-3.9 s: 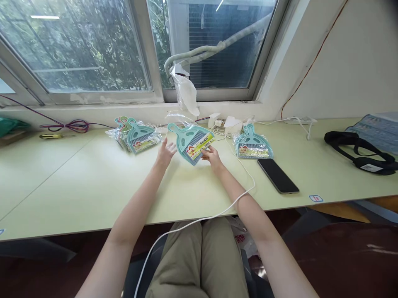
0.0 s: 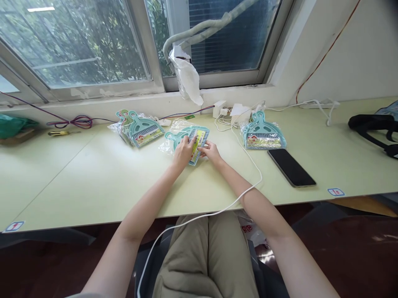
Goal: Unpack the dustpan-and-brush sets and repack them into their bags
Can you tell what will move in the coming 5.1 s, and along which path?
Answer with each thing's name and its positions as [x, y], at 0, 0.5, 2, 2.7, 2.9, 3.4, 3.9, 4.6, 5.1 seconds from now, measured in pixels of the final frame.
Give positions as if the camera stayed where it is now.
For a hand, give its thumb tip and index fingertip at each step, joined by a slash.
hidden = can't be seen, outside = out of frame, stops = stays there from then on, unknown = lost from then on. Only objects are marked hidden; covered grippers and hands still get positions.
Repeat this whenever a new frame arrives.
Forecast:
bagged teal dustpan-and-brush set: [190, 142] [198, 136] [200, 132] [201, 131] [201, 133] [203, 132] [199, 128] [198, 130] [196, 132]
left hand: [191, 147]/[196, 138] [191, 147]/[197, 141] [192, 143]/[186, 136] [182, 133]/[183, 135] [195, 141]/[195, 140] [192, 137]/[194, 138] [195, 138]/[192, 137] [195, 142]/[191, 137] [193, 143]/[189, 137]
right hand: [197, 148]/[198, 144] [203, 144]/[205, 141] [204, 140]/[208, 138] [205, 140]/[208, 139] [203, 142]/[207, 140] [205, 141]/[209, 140] [203, 140]/[206, 137] [203, 140]/[205, 138] [206, 138]/[204, 142]

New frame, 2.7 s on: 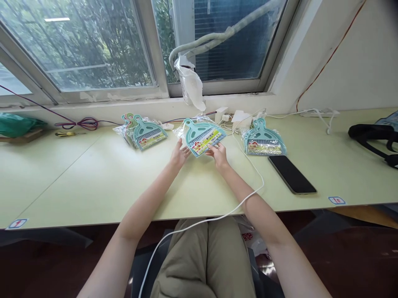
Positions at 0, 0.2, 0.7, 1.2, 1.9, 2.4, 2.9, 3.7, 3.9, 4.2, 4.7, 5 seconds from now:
bagged teal dustpan-and-brush set: [203, 136] [203, 137] [205, 137] [201, 133] [200, 135] [198, 136] [193, 137] [198, 141] [198, 141] [199, 142] [205, 138] [202, 137]
left hand: [185, 137]/[185, 139] [197, 145]/[196, 144] [194, 141]/[196, 142] [197, 142]/[195, 141] [197, 146]/[193, 141] [195, 147]/[192, 141] [186, 146]/[187, 142] [193, 151]/[194, 148] [193, 151]/[193, 147] [193, 150]/[193, 146] [197, 151]/[192, 136] [190, 145]/[180, 134]
right hand: [206, 144]/[210, 143] [205, 146]/[209, 145] [207, 146]/[211, 144] [205, 144]/[208, 141] [205, 145]/[207, 143] [208, 142]/[206, 146] [213, 143]/[210, 137] stops

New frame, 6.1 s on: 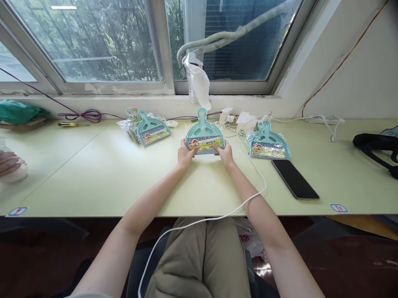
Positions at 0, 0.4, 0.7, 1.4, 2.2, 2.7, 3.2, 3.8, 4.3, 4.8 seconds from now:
left hand: [199, 147]/[189, 139] [196, 143]/[192, 143] [193, 141]/[192, 142] unknown
right hand: [212, 143]/[216, 142] [212, 142]/[216, 142] [217, 140]/[216, 142] [221, 137]/[217, 141] [211, 142]/[219, 140] [210, 143]/[217, 139] [215, 140]/[216, 139] [219, 139]/[218, 139] [214, 142]/[216, 138] [217, 142]/[217, 139]

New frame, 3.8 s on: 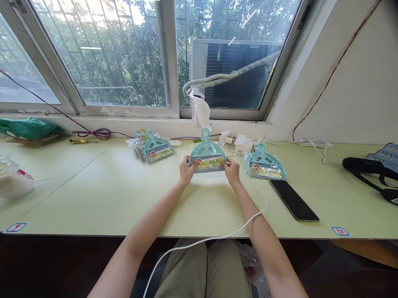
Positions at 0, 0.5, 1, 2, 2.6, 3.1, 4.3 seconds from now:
bagged teal dustpan-and-brush set: [207, 155] [205, 155] [206, 156] [273, 160] [268, 161] hidden [267, 164]
left hand: [198, 160]/[194, 160] [196, 160]/[192, 159] [199, 160]/[194, 158] [191, 163]/[194, 160] [192, 165]/[196, 165] [193, 165]/[197, 166] [150, 158]/[147, 158]
right hand: [221, 159]/[219, 159] [216, 162]/[217, 158] [219, 161]/[219, 159] [285, 169]/[289, 169] [280, 167]/[284, 166] unknown

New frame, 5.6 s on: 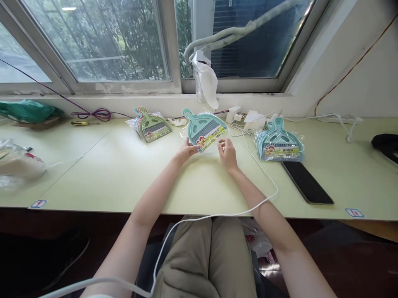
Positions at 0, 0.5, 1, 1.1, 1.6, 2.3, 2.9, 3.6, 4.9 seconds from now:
teal dustpan: [205, 129] [209, 130] [213, 136] [212, 139] [206, 143] [219, 140] [214, 142] [208, 138] [220, 142]
teal hand brush with gray bristles: [205, 129] [210, 130] [214, 136] [212, 138] [207, 142] [219, 138] [215, 141] [208, 139] [227, 135]
clear plastic bag: [205, 131] [209, 132] [212, 138] [210, 139] [200, 141] [173, 134] [151, 129] [156, 134] [156, 134]
yellow-green label card: [211, 137] [215, 140] [218, 145] [216, 146] [212, 149] [225, 143] [221, 146] [221, 148] hidden
left hand: [202, 147]/[197, 135] [204, 152]/[202, 141] [202, 148]/[205, 145] [198, 139]/[202, 143] [181, 136]/[186, 136] unknown
right hand: [218, 143]/[217, 143] [221, 141]/[220, 141] [220, 144]/[228, 140] [219, 145]/[227, 140] [216, 146]/[221, 139] [227, 145]/[232, 138] [224, 147]/[228, 139] [222, 148]/[223, 145] [220, 141]/[224, 143]

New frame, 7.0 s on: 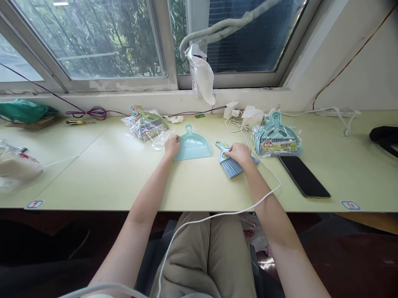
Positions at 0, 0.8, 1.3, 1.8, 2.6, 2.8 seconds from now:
teal dustpan: [193, 146] [208, 156] [214, 164] [213, 164] [212, 154] [200, 137]
teal hand brush with gray bristles: [231, 161] [214, 165] [214, 164] [213, 164] [212, 156] [201, 137]
left hand: [179, 140]/[182, 139] [211, 147]/[209, 150] [212, 148]/[206, 153] [212, 151]/[209, 149] [209, 152]/[208, 150] [199, 142]/[195, 137]
right hand: [226, 154]/[230, 152] [215, 150]/[217, 152] [212, 149]/[214, 145] [209, 151]/[213, 149] [228, 139]/[223, 141] [228, 152]/[229, 144]

